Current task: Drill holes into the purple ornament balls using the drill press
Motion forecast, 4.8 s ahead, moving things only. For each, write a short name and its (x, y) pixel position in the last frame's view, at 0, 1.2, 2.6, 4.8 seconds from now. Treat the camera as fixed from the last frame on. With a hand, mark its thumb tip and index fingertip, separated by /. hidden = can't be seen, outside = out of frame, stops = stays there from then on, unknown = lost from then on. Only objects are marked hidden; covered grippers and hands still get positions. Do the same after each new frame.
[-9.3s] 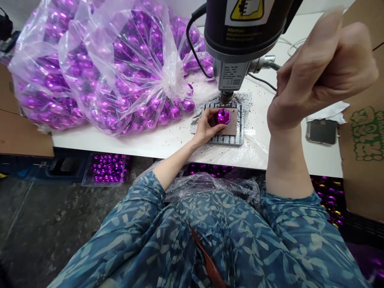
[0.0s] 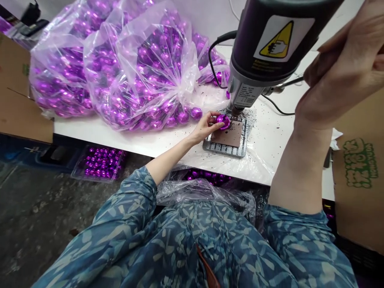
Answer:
drill press feed lever: (293, 82) (295, 83) (290, 94) hidden
purple ornament ball: (223, 122) (227, 125) (229, 128) hidden
left hand: (225, 123)/(221, 115) (230, 130)/(226, 119) (229, 137)/(226, 123) (215, 97)/(215, 97)
right hand: outside/(335, 52) outside/(307, 46) (353, 64)/(305, 101) unknown

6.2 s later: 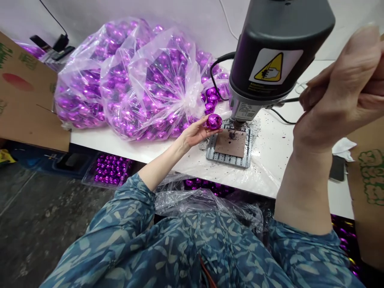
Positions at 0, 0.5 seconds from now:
purple ornament ball: (214, 122) (219, 132)
left hand: (209, 114)/(213, 115) (220, 127)/(216, 125)
right hand: (374, 28)/(302, 85) (361, 57)/(299, 78)

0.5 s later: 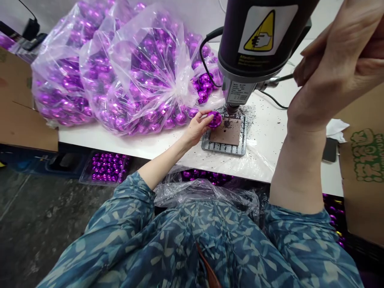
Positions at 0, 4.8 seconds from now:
purple ornament ball: (203, 97) (223, 123)
left hand: (215, 115)/(211, 113) (226, 126)/(220, 118)

